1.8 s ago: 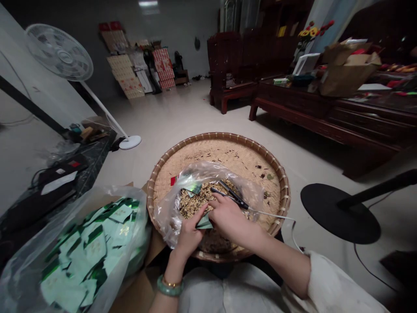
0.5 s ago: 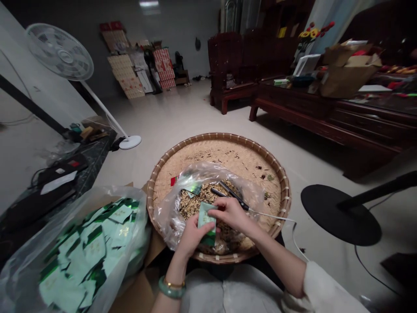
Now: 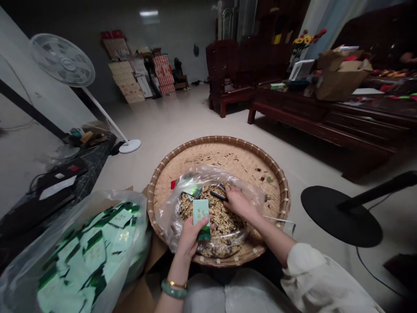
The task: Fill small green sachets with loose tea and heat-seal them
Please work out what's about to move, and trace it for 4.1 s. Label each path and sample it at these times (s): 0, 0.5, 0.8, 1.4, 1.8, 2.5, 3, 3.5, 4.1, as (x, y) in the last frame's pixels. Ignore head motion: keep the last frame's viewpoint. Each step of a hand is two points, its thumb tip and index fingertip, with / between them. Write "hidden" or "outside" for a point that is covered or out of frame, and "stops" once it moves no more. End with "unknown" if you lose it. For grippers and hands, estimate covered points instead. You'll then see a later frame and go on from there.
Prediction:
green tea sachet: (201, 219) (207, 226) (207, 225) (205, 221) (205, 226) (204, 227) (201, 223) (203, 229) (142, 222)
black handheld heat sealer: (222, 194) (214, 206) (214, 206) (213, 202) (210, 205) (211, 219) (206, 197) (210, 194) (214, 191)
left hand: (210, 218)/(207, 215) (217, 222)/(214, 219) (218, 226)/(214, 221) (205, 214)/(210, 219) (204, 217)/(210, 224) (203, 220)/(208, 226) (198, 214)/(204, 221) (201, 219)/(206, 229) (152, 223)/(167, 202)
right hand: (226, 202)/(225, 190) (221, 212)/(213, 203) (218, 211)/(211, 204) (221, 209)/(214, 200) (219, 211)/(213, 204) (218, 212)/(214, 208) (214, 203)/(210, 200) (212, 195)/(209, 195) (213, 190)/(209, 200)

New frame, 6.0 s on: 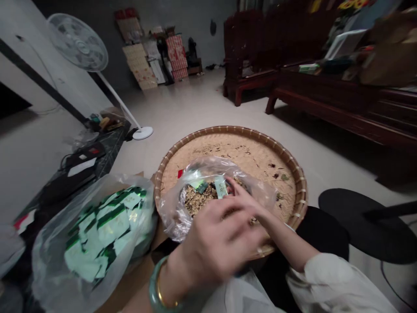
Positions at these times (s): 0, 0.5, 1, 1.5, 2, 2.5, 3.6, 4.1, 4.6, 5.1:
green tea sachet: (221, 187) (224, 192) (214, 198) (212, 208) (207, 196) (209, 197) (209, 206) (202, 204) (197, 204) (195, 202)
right hand: (223, 198)/(222, 177) (223, 198)/(227, 175) (215, 204)/(218, 175) (218, 195)/(211, 184) (216, 190)/(214, 193) (217, 192)/(217, 194) (219, 189)/(214, 196) (246, 241)/(231, 207) (221, 215)/(212, 195) (222, 222)/(212, 203)

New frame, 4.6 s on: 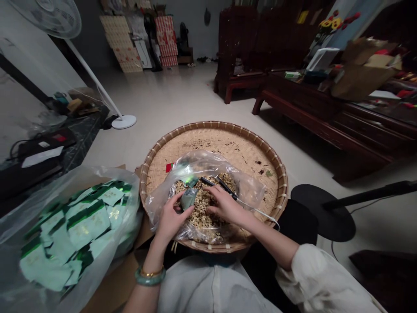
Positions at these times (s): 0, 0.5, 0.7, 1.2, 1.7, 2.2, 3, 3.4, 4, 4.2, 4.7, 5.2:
green tea sachet: (188, 199) (186, 197) (185, 197) (185, 198) (186, 198) (184, 199) (187, 198) (192, 199) (201, 198) (201, 197) (193, 196) (179, 196)
left hand: (192, 206)/(184, 193) (190, 205)/(183, 191) (189, 206)/(181, 191) (190, 205)/(182, 192) (190, 205)/(183, 192) (188, 205)/(181, 192) (191, 205)/(184, 191) (195, 206)/(190, 192) (202, 203)/(199, 188) (203, 203)/(199, 188) (197, 201)/(191, 187) (184, 199)/(176, 187)
right hand: (212, 210)/(203, 190) (213, 217)/(203, 198) (211, 210)/(205, 188) (205, 211)/(199, 206) (204, 189)/(199, 188) (194, 201)/(192, 196) (202, 194)/(200, 190) (216, 180)/(214, 183) (223, 171)/(217, 177) (222, 172)/(208, 179) (217, 175)/(204, 182) (209, 209)/(205, 208)

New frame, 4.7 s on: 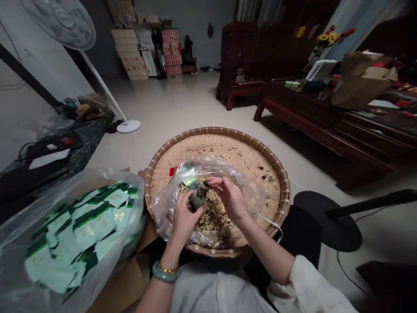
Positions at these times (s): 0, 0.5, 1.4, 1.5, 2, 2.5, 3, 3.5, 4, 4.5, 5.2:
green tea sachet: (197, 199) (183, 199) (182, 198) (183, 197) (185, 201) (192, 201) (197, 201) (195, 203) (196, 203) stops
left hand: (201, 204)/(195, 190) (189, 202)/(181, 190) (187, 201)/(179, 190) (187, 201)/(179, 190) (190, 203)/(183, 190) (197, 208)/(192, 192) (199, 207)/(196, 192) (198, 206)/(195, 191) (200, 207)/(197, 192) stops
right hand: (221, 179)/(209, 186) (213, 213)/(209, 212) (187, 214)/(187, 208) (189, 210)/(188, 208) (210, 215)/(202, 205) (216, 208)/(208, 207) (204, 198)/(195, 193) (203, 205)/(191, 196) (200, 202)/(196, 195) (205, 200)/(198, 192) (207, 204)/(204, 196)

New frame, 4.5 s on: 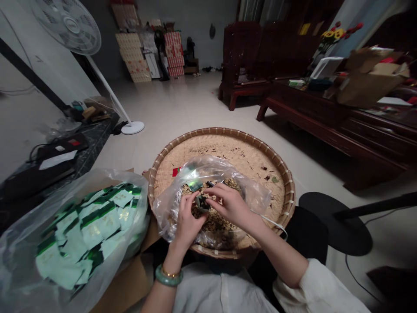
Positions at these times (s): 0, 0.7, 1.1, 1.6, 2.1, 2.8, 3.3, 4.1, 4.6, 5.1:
green tea sachet: (201, 203) (200, 205) (205, 203) (208, 211) (207, 210) (206, 210) (208, 209) (198, 216) (204, 211) (209, 212)
left hand: (203, 210)/(200, 192) (203, 210)/(199, 191) (207, 212)/(202, 193) (211, 207)/(212, 204) (207, 202)/(209, 201) (209, 218)/(211, 206) (205, 217)/(211, 206) (201, 214)/(204, 208) (213, 214)/(210, 207) (213, 205)/(212, 204)
right hand: (208, 200)/(200, 193) (210, 204)/(207, 196) (212, 199)/(210, 204) (212, 206)/(221, 211) (212, 200)/(218, 203) (222, 211)/(221, 220) (213, 211)/(216, 211) (226, 206)/(224, 209) (206, 206)/(211, 211) (208, 198)/(213, 201)

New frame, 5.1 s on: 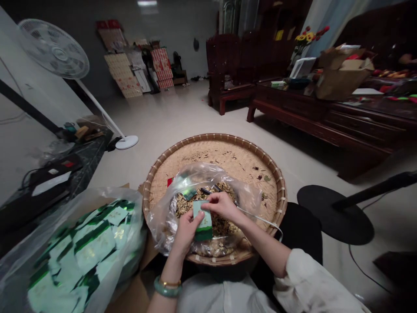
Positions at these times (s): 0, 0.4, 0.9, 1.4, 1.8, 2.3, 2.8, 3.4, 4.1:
black handheld heat sealer: (209, 191) (209, 191) (213, 192) (206, 200) (205, 202) (208, 197) (205, 204) (207, 205) hidden
left hand: (205, 212)/(205, 211) (210, 215)/(207, 210) (205, 214)/(204, 211) (205, 217)/(204, 214) (200, 210)/(204, 212) (196, 209)/(201, 213) (196, 207)/(201, 207) (202, 210)/(203, 209) (201, 214)/(200, 217)
right hand: (200, 206)/(206, 208) (204, 199)/(204, 203) (220, 199)/(218, 191) (212, 205)/(209, 204) (211, 207)/(208, 206) (214, 203)/(215, 206) (212, 208)/(210, 210) (206, 209)/(207, 212) (198, 205)/(199, 201)

